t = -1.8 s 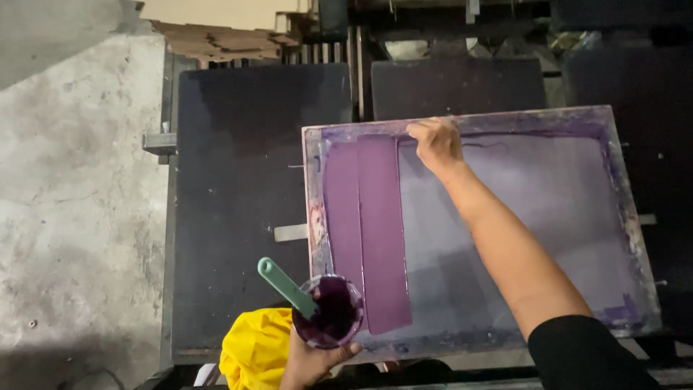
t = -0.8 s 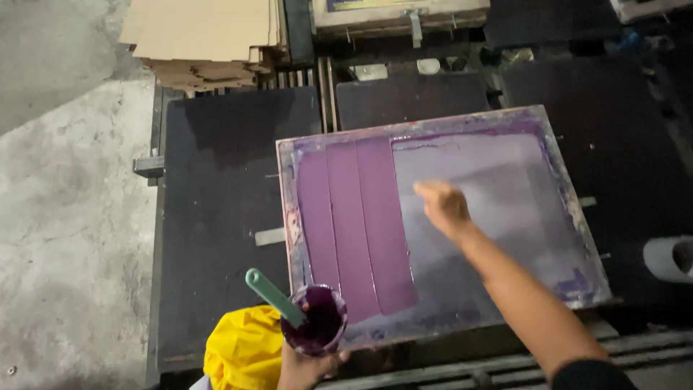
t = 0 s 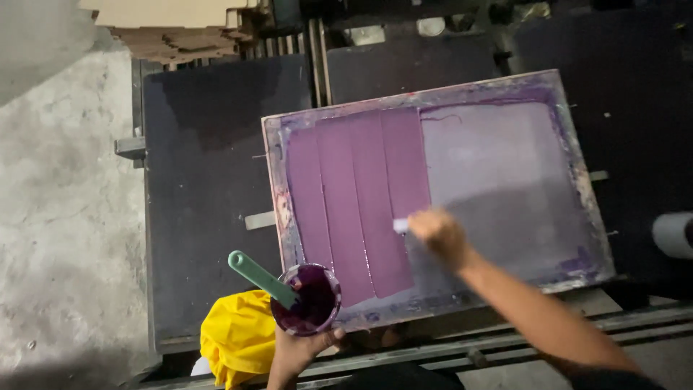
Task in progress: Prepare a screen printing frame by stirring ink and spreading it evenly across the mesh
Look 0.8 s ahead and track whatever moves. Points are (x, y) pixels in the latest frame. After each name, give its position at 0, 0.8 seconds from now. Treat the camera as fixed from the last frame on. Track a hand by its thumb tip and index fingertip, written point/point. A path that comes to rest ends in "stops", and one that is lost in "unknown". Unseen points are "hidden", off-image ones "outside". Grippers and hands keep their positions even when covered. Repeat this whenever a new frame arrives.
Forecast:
small white scraper card: (403, 225) (418, 108)
left hand: (341, 330)/(318, 308) (339, 327)/(283, 288)
right hand: (415, 219)/(420, 234) (439, 115)/(429, 116)

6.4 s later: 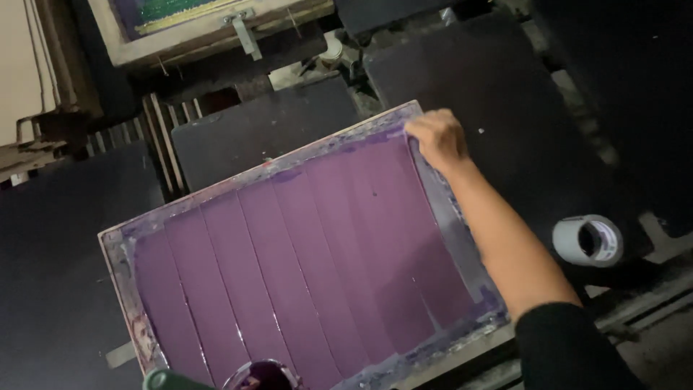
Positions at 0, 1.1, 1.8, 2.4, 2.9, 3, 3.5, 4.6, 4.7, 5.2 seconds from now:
small white scraper card: (409, 130) (494, 318) outside outside outside outside outside (349, 372) (342, 367) (280, 365)
right hand: (412, 126)/(406, 132) (514, 310)/(497, 313) outside outside outside outside outside outside/(361, 377) (344, 385)/(355, 376) (408, 234)/(378, 212)

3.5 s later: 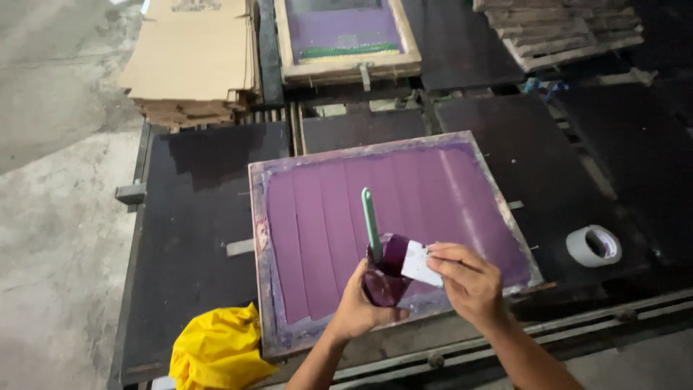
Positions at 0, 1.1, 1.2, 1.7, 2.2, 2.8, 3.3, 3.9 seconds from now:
plastic cup of purple ink with green spatula: (389, 271) (382, 283) (387, 282) (366, 241) (364, 237) (359, 251) (356, 258) (345, 267)
small white scraper card: (422, 264) (410, 248) (405, 246) (381, 206) (378, 203) (375, 214) (373, 220) (364, 225)
left hand: (407, 313)/(393, 262) (401, 321)/(393, 289) (405, 319)/(396, 297) (386, 262)/(372, 226) (382, 252)/(369, 222) (380, 271)/(363, 235) (380, 279)/(359, 241) (367, 290)/(354, 251)
right hand: (438, 263)/(429, 264) (410, 258)/(417, 255) (405, 255)/(411, 257) (454, 200)/(435, 184) (450, 197)/(431, 189) (447, 199)/(436, 193) (442, 200)/(435, 196) (552, 280)/(557, 281)

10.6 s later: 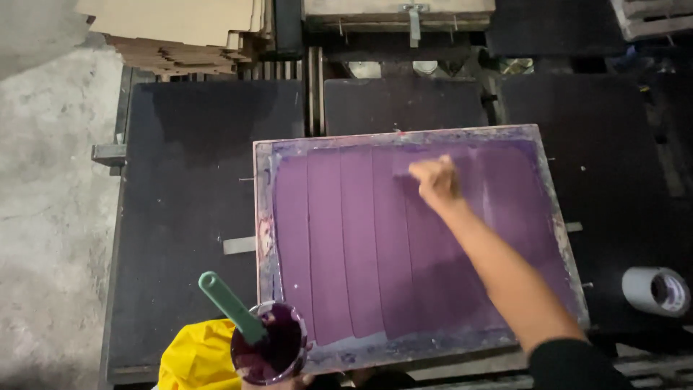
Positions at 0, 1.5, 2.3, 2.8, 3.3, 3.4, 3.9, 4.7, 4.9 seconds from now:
plastic cup of purple ink with green spatula: (270, 342) (253, 343) (304, 383) outside outside outside (253, 349) (215, 364) (222, 359)
small white scraper card: (404, 170) (373, 202) (383, 333) (367, 382) outside (342, 375) (357, 159) (351, 355) (359, 337)
left hand: (312, 375)/(266, 318) (298, 377)/(292, 343) outside/(293, 367) outside outside outside/(288, 389) (288, 374)/(244, 337) (267, 387)/(258, 349) (268, 381)/(255, 359)
right hand: (420, 174)/(417, 180) (390, 206)/(392, 217) (390, 349)/(384, 346) outside/(373, 385) outside (374, 380)/(345, 373) (370, 165)/(362, 171) (361, 352)/(363, 361) (382, 342)/(361, 323)

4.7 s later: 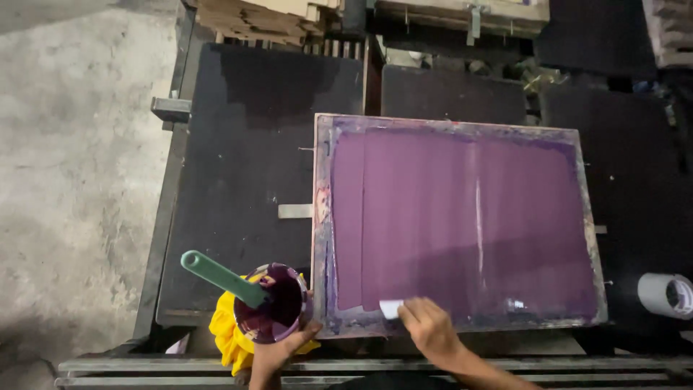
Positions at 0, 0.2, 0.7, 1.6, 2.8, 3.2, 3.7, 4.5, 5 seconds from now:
plastic cup of purple ink with green spatula: (271, 303) (272, 302) (287, 267) (285, 277) (269, 284) (268, 300) (336, 324) (342, 340) (272, 309)
small white scraper card: (393, 309) (396, 296) (385, 281) (367, 255) (345, 273) (346, 325) (389, 300) (380, 310) (372, 227)
left hand: (320, 327)/(309, 295) (316, 325)/(301, 306) (318, 286)/(288, 253) (318, 292)/(289, 267) (316, 305)/(292, 281) (308, 325)/(283, 300) (362, 367)/(324, 311) (371, 377)/(336, 325) (307, 330)/(264, 296)
right hand: (403, 307)/(405, 314) (417, 303)/(400, 284) (396, 124)/(387, 120) (386, 268)/(382, 263) (355, 273)/(360, 280) (356, 333)/(344, 330) (398, 315)/(388, 310) (399, 311)/(384, 315) (391, 230)/(380, 223)

